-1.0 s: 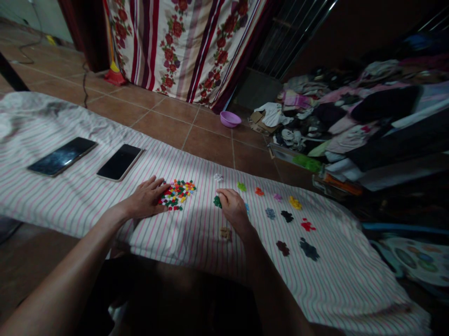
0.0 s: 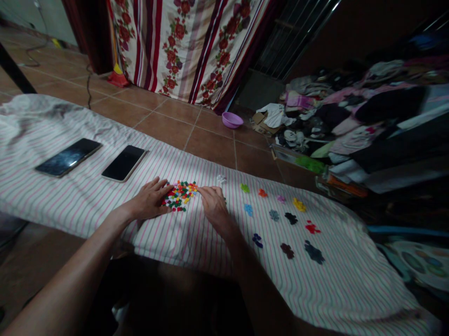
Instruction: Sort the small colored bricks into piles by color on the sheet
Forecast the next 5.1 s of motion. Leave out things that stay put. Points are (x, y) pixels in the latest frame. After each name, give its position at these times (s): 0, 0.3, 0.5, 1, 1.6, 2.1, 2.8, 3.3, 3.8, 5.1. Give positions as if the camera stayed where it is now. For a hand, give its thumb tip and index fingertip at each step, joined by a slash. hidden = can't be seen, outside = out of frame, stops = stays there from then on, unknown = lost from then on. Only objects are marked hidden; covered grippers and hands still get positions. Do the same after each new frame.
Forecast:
small green brick: hidden hidden hidden (197, 196) (222, 193) (222, 197) (222, 197) (220, 196) hidden hidden
right hand: (204, 196)/(194, 188) (203, 195)/(193, 192) (201, 196)/(194, 192) (200, 197)/(195, 197) (227, 194)/(219, 193) (228, 199)/(219, 197) (229, 200)/(220, 198) (227, 199)/(218, 198) (211, 200)/(204, 201) (190, 202)/(185, 200)

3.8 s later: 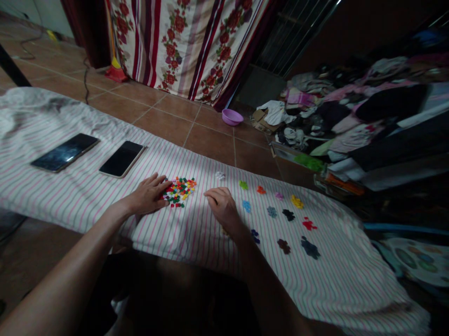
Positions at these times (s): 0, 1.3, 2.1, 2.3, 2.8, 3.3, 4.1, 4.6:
pile of mixed colored bricks: (180, 191) (180, 191) (180, 191) (180, 191) (180, 191) (196, 187) (191, 189) (172, 193)
small green brick: hidden hidden hidden (184, 197) (218, 193) (225, 196) hidden hidden
left hand: (168, 202)/(171, 183) (169, 199)/(176, 186) (176, 191)/(184, 187) (175, 190)/(183, 188) (176, 188)/(182, 186) (188, 198)/(191, 183) (185, 210)/(191, 196) (178, 205)/(176, 185)
right hand: (210, 196)/(202, 197) (189, 198)/(184, 196) (187, 200)/(182, 202) (189, 199)/(183, 200) (223, 195)/(216, 193) (230, 199)/(222, 195) (192, 194)/(190, 182) (176, 190)/(175, 180)

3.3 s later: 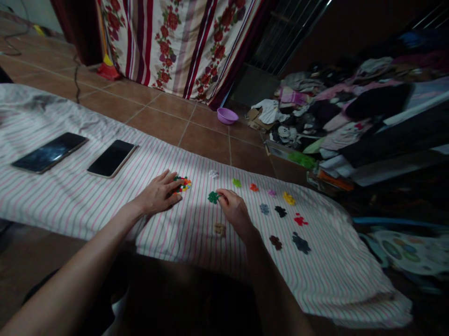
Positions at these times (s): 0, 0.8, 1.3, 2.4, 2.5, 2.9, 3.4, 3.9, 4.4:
pile of mixed colored bricks: (182, 185) (180, 187) (164, 192) (172, 198) (173, 196) (177, 192) (173, 192) (167, 188) (171, 190)
left hand: (180, 197)/(183, 182) (177, 209)/(184, 195) (169, 204)/(168, 184) (179, 214)/(174, 184) (180, 211)/(176, 184) (178, 201)/(180, 184) (169, 198)/(172, 183) (175, 219)/(179, 198) (171, 200)/(173, 184)
right hand: (222, 197)/(215, 193) (184, 193)/(183, 180) (168, 189)/(167, 179) (186, 186)/(181, 178) (187, 186)/(182, 177) (191, 184)/(185, 175) (186, 198)/(180, 187) (184, 214)/(174, 201) (182, 208)/(173, 192)

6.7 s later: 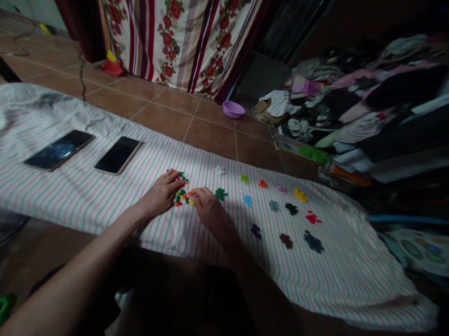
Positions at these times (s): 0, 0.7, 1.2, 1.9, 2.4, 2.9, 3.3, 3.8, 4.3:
small green brick: hidden hidden hidden hidden hidden (198, 192) (214, 187) (222, 189) (217, 191)
right hand: (194, 197)/(188, 197) (196, 199)/(191, 202) (196, 201)/(188, 203) (190, 203)/(184, 202) (189, 201)/(186, 203) (199, 194)/(195, 194) (219, 190)/(212, 188) (226, 193)/(220, 192) (222, 192)/(216, 193)

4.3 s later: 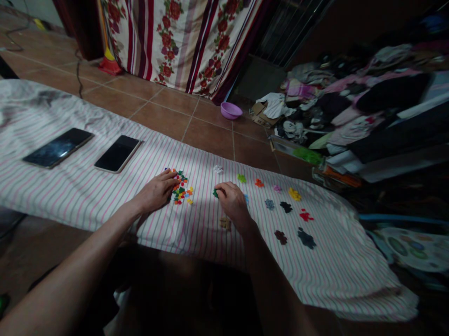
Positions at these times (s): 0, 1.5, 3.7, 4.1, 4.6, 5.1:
small red brick: hidden (182, 184) (312, 221) (310, 221) hidden hidden
left hand: (172, 187)/(180, 183) (165, 193)/(181, 189) (173, 190)/(177, 185) (174, 190)/(177, 185) (175, 188)/(179, 186) (172, 187)/(180, 184)
right hand: (220, 190)/(214, 191) (184, 183)/(182, 184) (312, 218)/(319, 220) (310, 219)/(316, 219) (302, 207)/(305, 206) unknown

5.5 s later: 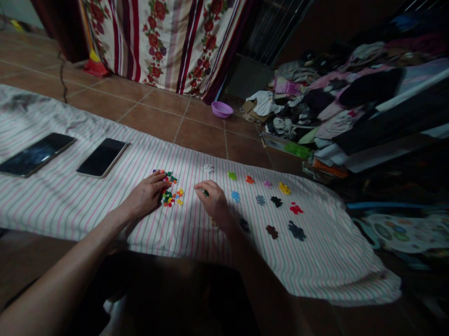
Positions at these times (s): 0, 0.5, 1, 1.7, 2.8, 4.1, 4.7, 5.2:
small orange brick: hidden hidden (177, 192) (206, 187) (251, 182) (247, 181) hidden hidden
right hand: (198, 190)/(192, 190) (179, 196)/(173, 195) (179, 195)/(175, 195) (208, 189)/(204, 189) (254, 184)/(250, 183) (249, 184)/(245, 184) (242, 188)/(238, 188) (227, 193)/(224, 193)

